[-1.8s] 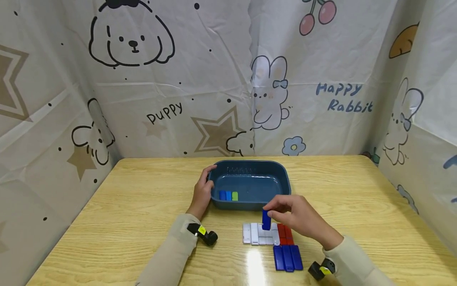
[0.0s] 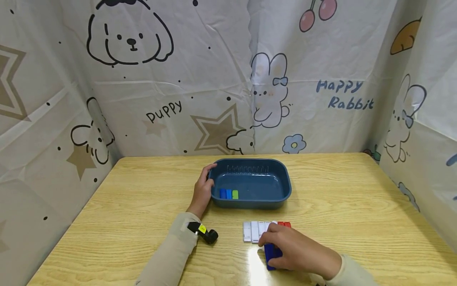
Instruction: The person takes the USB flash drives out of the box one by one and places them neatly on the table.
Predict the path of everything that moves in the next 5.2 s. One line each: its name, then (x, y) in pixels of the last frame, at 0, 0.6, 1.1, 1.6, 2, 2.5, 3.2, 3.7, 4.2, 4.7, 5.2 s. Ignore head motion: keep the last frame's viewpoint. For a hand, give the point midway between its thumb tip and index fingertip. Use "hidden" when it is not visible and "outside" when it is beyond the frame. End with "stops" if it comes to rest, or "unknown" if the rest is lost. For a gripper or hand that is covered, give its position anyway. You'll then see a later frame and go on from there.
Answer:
right hand: (257, 251) (259, 252) (260, 251) (260, 234) (255, 207) (239, 196) (227, 191) (228, 193) (229, 194) (231, 194) (233, 192)

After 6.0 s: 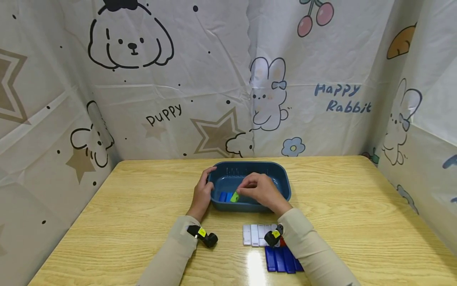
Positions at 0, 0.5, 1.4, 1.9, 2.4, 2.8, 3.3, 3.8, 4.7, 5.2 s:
green USB flash drive: (235, 197) (238, 193) (241, 189) (247, 193) (253, 219) (258, 242) (259, 254) (260, 257) stops
right hand: (233, 189) (234, 188) (236, 180) (243, 185) (248, 209) (250, 231) (248, 242) (249, 249) (249, 255) (251, 255)

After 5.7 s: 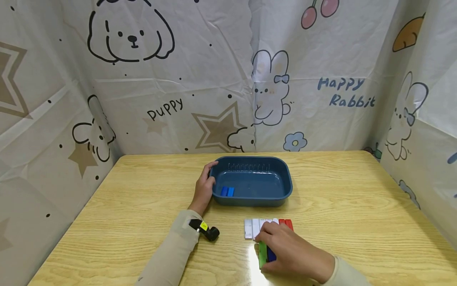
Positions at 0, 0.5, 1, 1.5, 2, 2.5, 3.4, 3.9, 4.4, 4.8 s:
right hand: (252, 251) (254, 253) (254, 252) (254, 248) (248, 227) (235, 202) (221, 192) (219, 195) (219, 198) (219, 199)

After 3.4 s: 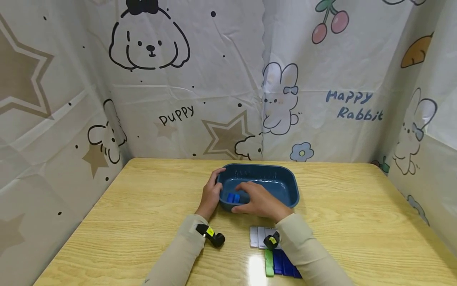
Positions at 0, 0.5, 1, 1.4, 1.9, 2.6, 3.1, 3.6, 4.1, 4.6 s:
light blue USB flash drive: (236, 198) (237, 198) (238, 200) (238, 200) (240, 200) (239, 197) (237, 201) (238, 197) (243, 188) (243, 187)
right hand: (229, 197) (227, 200) (227, 203) (227, 205) (227, 204) (230, 199) (231, 195) (235, 189) (236, 186) (237, 186)

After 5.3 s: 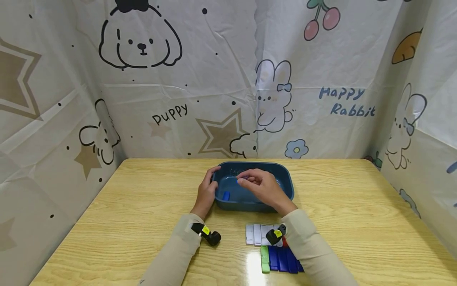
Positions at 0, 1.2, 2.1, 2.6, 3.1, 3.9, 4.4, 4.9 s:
light blue USB flash drive: (245, 180) (257, 237) (256, 257) stops
right hand: (234, 178) (246, 235) (248, 257) (248, 261) (248, 260) (250, 261) (249, 260) (246, 247)

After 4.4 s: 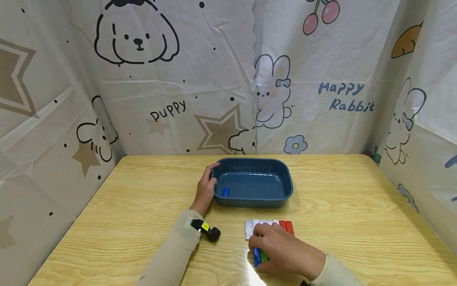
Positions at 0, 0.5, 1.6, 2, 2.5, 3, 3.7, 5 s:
right hand: (248, 255) (245, 243) (222, 197) (217, 196) (216, 197) (216, 199) (219, 201) (220, 189)

